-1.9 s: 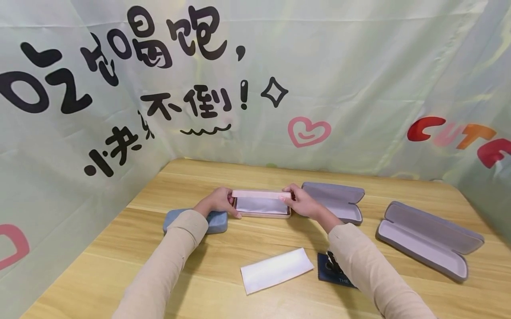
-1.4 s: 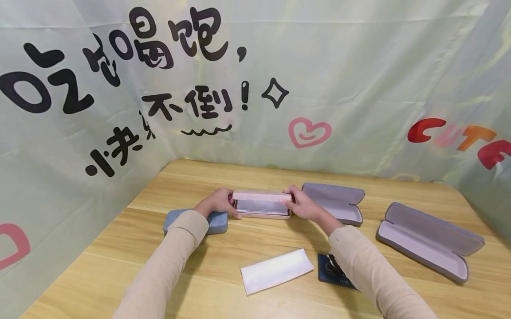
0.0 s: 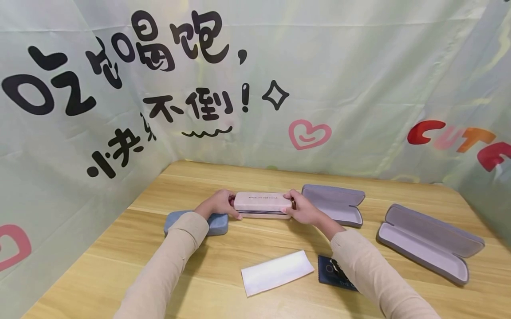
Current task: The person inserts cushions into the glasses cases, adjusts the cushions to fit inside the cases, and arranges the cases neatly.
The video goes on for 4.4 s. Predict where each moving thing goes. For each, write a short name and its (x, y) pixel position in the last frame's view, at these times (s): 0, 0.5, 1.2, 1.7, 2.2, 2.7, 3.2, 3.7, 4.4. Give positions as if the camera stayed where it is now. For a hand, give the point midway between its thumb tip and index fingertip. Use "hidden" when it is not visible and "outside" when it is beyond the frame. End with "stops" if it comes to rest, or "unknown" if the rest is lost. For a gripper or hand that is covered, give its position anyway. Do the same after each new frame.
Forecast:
left hand: (242, 213) (243, 212) (244, 211) (248, 198) (255, 202) (259, 214) (259, 230) (262, 254) (257, 271)
right hand: (287, 205) (287, 204) (286, 205) (285, 203) (290, 210) (299, 224) (302, 244) (301, 257) (301, 258)

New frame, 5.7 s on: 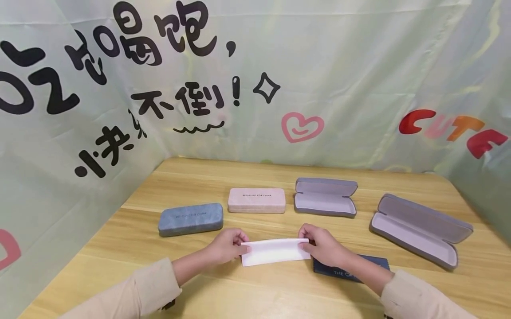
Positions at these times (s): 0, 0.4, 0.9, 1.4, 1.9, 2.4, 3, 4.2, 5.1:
white folded cloth: (275, 252) (276, 249) (278, 243) (286, 227) (300, 219) (314, 210) (326, 203) stops
left hand: (254, 249) (256, 249) (256, 242) (262, 226) (275, 216) (290, 206) (302, 199) (306, 196) (302, 195)
right hand: (303, 244) (303, 243) (306, 239) (315, 224) (330, 218) (347, 210) (358, 203) stops

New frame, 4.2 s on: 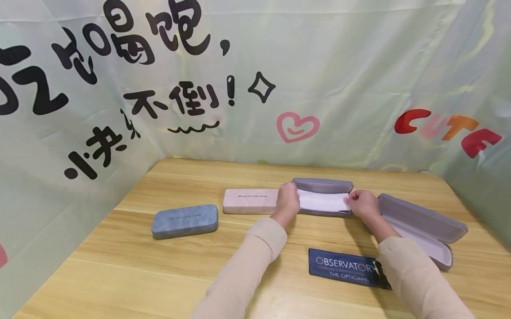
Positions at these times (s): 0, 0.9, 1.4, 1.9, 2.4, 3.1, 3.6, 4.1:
white folded cloth: (323, 202) (324, 203) (323, 204) (322, 204) (322, 208) (324, 212) (325, 214) (324, 218)
gray-purple case with glasses logo: (323, 197) (323, 197) (323, 197) (322, 197) (323, 201) (324, 206) (326, 208) (325, 213)
left hand: (302, 196) (298, 195) (301, 201) (301, 202) (304, 209) (302, 210) (303, 213) (302, 217)
right hand: (354, 202) (351, 205) (354, 200) (354, 202) (356, 206) (358, 209) (360, 212) (360, 217)

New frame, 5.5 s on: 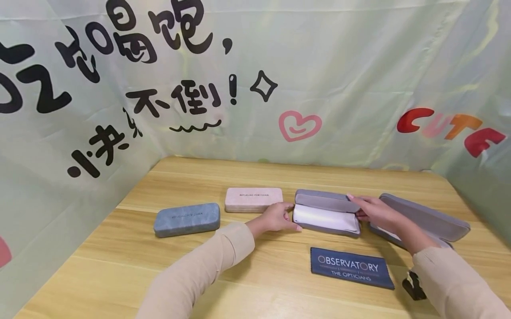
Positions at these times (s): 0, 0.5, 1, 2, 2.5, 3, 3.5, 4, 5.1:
right hand: (356, 198) (354, 201) (353, 203) (351, 206) (350, 205) (349, 207) (351, 209) (350, 211) (349, 219)

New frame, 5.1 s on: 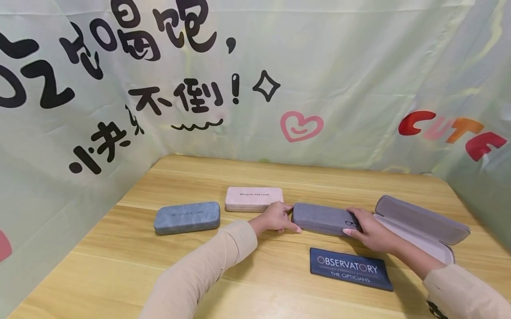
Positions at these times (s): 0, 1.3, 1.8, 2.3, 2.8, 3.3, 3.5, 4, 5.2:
navy Observatory cloth: (350, 269) (350, 269) (350, 269) (350, 269) (351, 269) (352, 270) (352, 270) (352, 272) (378, 242)
left hand: (302, 218) (299, 222) (303, 218) (320, 245) (324, 255) (330, 255) (330, 258) (327, 263) (353, 227)
right hand: (350, 220) (344, 217) (355, 212) (368, 235) (374, 259) (376, 266) (378, 269) (385, 275) (411, 250)

